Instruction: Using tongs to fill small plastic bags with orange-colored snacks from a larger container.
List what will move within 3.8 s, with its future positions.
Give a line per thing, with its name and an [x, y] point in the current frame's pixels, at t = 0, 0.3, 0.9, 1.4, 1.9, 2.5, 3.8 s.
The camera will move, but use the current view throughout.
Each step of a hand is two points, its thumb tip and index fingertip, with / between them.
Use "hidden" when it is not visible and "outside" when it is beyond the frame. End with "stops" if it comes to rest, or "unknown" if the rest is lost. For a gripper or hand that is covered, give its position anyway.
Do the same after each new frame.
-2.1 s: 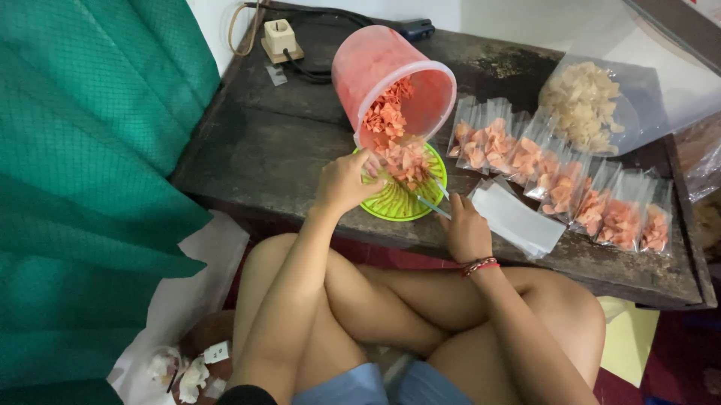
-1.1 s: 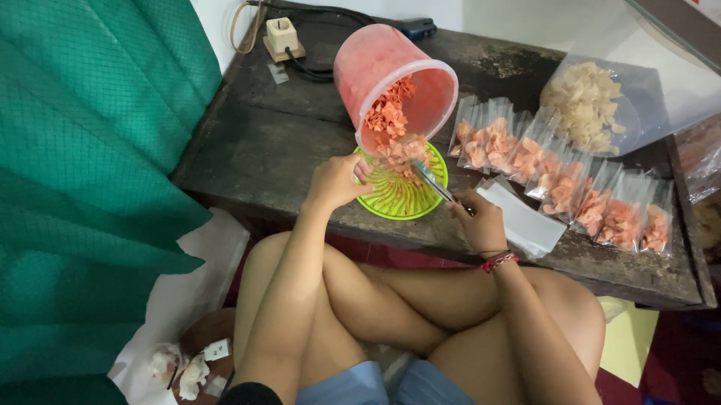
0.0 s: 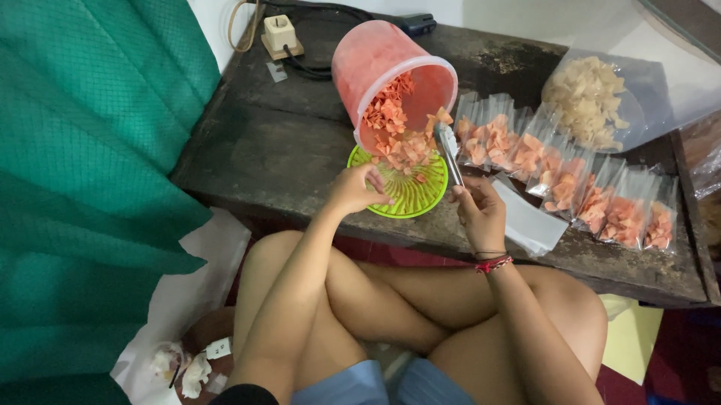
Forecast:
metal tongs: [453, 164] [447, 160] [472, 163] [450, 180] [446, 188] [429, 190] [449, 171]
small clear plastic bag of orange snacks: [400, 161] [397, 161] [391, 160] [384, 155] [378, 153] [363, 141] [367, 157]
left hand: [393, 203]/[381, 188] [390, 201]/[379, 187] [389, 195]/[371, 174] [390, 188]/[378, 169] [387, 185]/[372, 165] [369, 176]/[352, 156] [358, 192]/[347, 171]
right hand: [459, 188]/[459, 180] [456, 185]/[462, 177] [473, 181]/[489, 174] [452, 195]/[469, 180] [446, 205]/[463, 184] [430, 208]/[446, 190] [472, 190]/[471, 176]

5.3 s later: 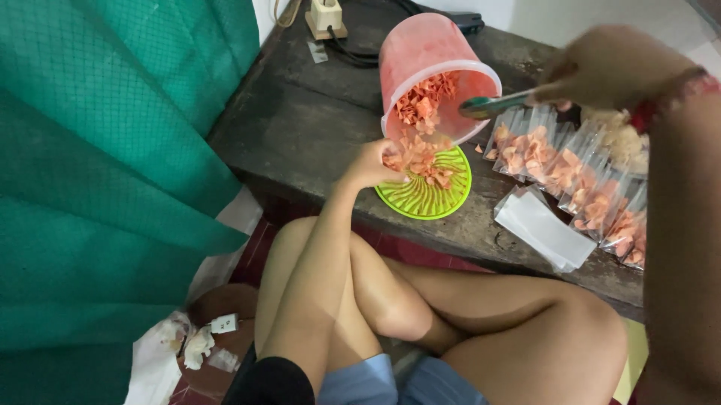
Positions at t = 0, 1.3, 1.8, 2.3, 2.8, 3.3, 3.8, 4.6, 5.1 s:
metal tongs: [507, 101] [485, 192] [506, 165] [524, 150] [524, 159] [488, 194] [464, 187] [454, 191] [453, 182]
small clear plastic bag of orange snacks: [412, 150] [414, 160] [428, 153] [433, 150] [430, 142] [417, 132] stops
left hand: [403, 180]/[396, 158] [408, 199]/[398, 182] [424, 186]/[403, 165] [422, 183]/[407, 163] [433, 171]/[413, 150] [425, 162]/[405, 142] stops
right hand: [533, 98]/[549, 99] [492, 206]/[498, 193] [520, 190]/[525, 184] [546, 174]/[556, 160] [539, 183]/[551, 172] [498, 213]/[508, 218] [459, 197]/[483, 194] [450, 207]/[470, 205] [449, 196]/[467, 185]

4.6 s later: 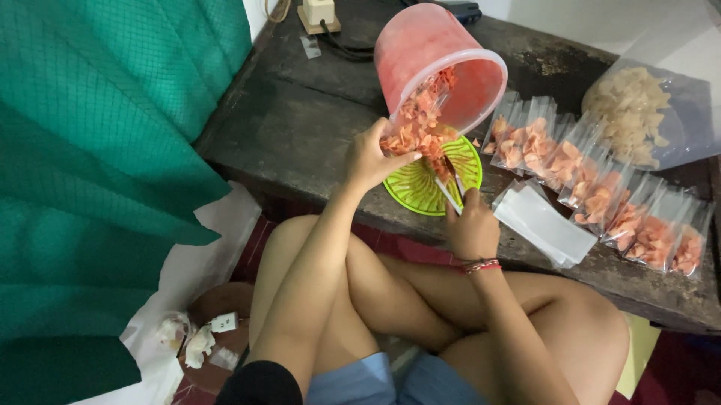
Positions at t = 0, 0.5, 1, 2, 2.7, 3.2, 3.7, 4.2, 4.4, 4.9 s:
metal tongs: [452, 189] [450, 181] [441, 135] [474, 139] [476, 160] [485, 194] [478, 191] [478, 196] [481, 197] [483, 192]
small clear plastic bag of orange snacks: [410, 126] [411, 126] [409, 124] [410, 129] [411, 130] [413, 134] [413, 136] [414, 141] [415, 146] [415, 149]
left hand: [420, 158]/[396, 137] [417, 158]/[396, 136] [413, 159]/[391, 136] [413, 167]/[394, 141] [412, 167]/[392, 143] [411, 168]/[395, 143] [411, 169]/[395, 145] [412, 175]/[394, 151] [409, 178]/[391, 157] [401, 182]/[387, 160]
right hand: [447, 205]/[468, 203] [447, 194]/[465, 183] [448, 145]/[450, 137] [481, 151]/[490, 139] [480, 171]/[491, 160] [492, 214]/[504, 200] [482, 214]/[500, 201] [473, 211]/[489, 198] [476, 209]/[488, 196] [484, 206]/[494, 197]

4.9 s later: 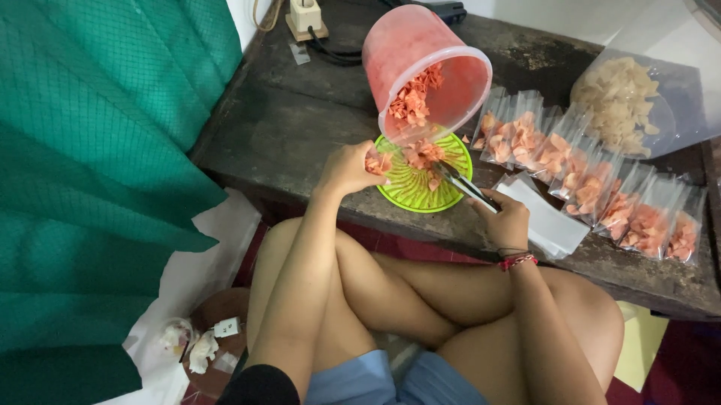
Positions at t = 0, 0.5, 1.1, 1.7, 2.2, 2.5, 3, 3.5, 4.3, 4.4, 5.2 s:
metal tongs: [470, 189] [473, 179] [509, 137] [495, 126] [493, 121] [496, 110] [484, 155] [466, 167] [460, 164] [458, 164] [464, 165]
small clear plastic bag of orange snacks: [400, 150] [398, 149] [404, 151] [406, 150] [407, 150] [406, 150] [411, 140] [419, 128] [410, 129] stops
left hand: [388, 183]/[374, 161] [385, 183]/[373, 161] [380, 185]/[373, 162] [390, 187]/[382, 162] [396, 186]/[391, 155] [398, 185]/[388, 154] [415, 171]/[412, 142] [413, 162]/[407, 150] [405, 156]/[401, 144] [404, 154]/[400, 141] [407, 161]/[397, 141]
right hand: [472, 202]/[481, 193] [481, 198]/[490, 190] [542, 152]/[544, 150] [529, 127]/[537, 130] [524, 123]/[539, 120] [525, 118]/[539, 114] [501, 168]/[514, 168] [478, 182]/[489, 180] [475, 179]/[482, 202] [478, 180]/[482, 199] [485, 179]/[478, 188]

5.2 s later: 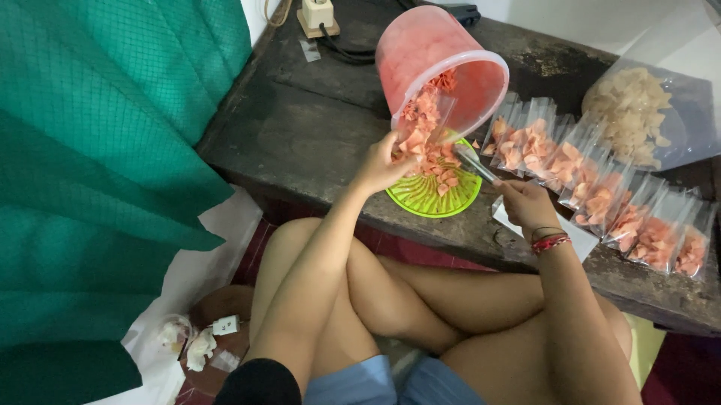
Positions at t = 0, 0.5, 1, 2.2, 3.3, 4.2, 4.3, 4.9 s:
metal tongs: [480, 168] [522, 141] [510, 140] [480, 177] [486, 197] [515, 147] [508, 149] [503, 165]
small clear plastic bag of orange snacks: [422, 129] [432, 150] [431, 151] [436, 136] [434, 144] [436, 156] [436, 155] [432, 144]
left hand: [423, 162]/[414, 141] [423, 187]/[412, 150] [422, 187]/[413, 159] [437, 164]/[429, 148] [429, 169]/[420, 150] [422, 186]/[420, 164] [424, 186]/[424, 168] [429, 171]/[426, 149]
right hand: [501, 182]/[493, 191] [550, 163]/[541, 168] [533, 162]/[538, 156] [489, 192]/[498, 184] [504, 203]/[513, 231] [536, 177]/[530, 180] [528, 178]/[527, 178] [528, 190]/[519, 193]

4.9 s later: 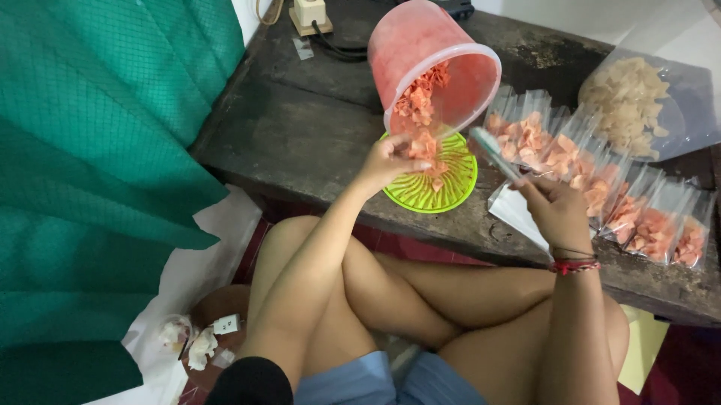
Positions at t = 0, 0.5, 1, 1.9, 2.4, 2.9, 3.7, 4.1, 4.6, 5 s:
metal tongs: [499, 160] [476, 198] [469, 195] [486, 198] [524, 159] [522, 164] [456, 190] [466, 199] stops
small clear plastic bag of orange snacks: [427, 139] [419, 128] [423, 132] [422, 133] [432, 151] [428, 144] [403, 110] [423, 123] [459, 164] [684, 225]
left hand: [425, 167]/[422, 145] [427, 152]/[415, 132] [427, 160]/[418, 141] [426, 162]/[415, 147] [423, 179]/[420, 161] [423, 170]/[414, 151] [412, 134]/[398, 121] [432, 151]/[420, 131] [451, 187]/[448, 167] [439, 174]/[440, 168]
right hand: [524, 184]/[516, 187] [498, 210]/[501, 223] [483, 208]/[487, 210] [490, 208]/[498, 197] [529, 181]/[548, 163] [525, 183]/[541, 167] [454, 218]/[483, 204] [465, 186]/[463, 194] [479, 175]/[481, 174] outside

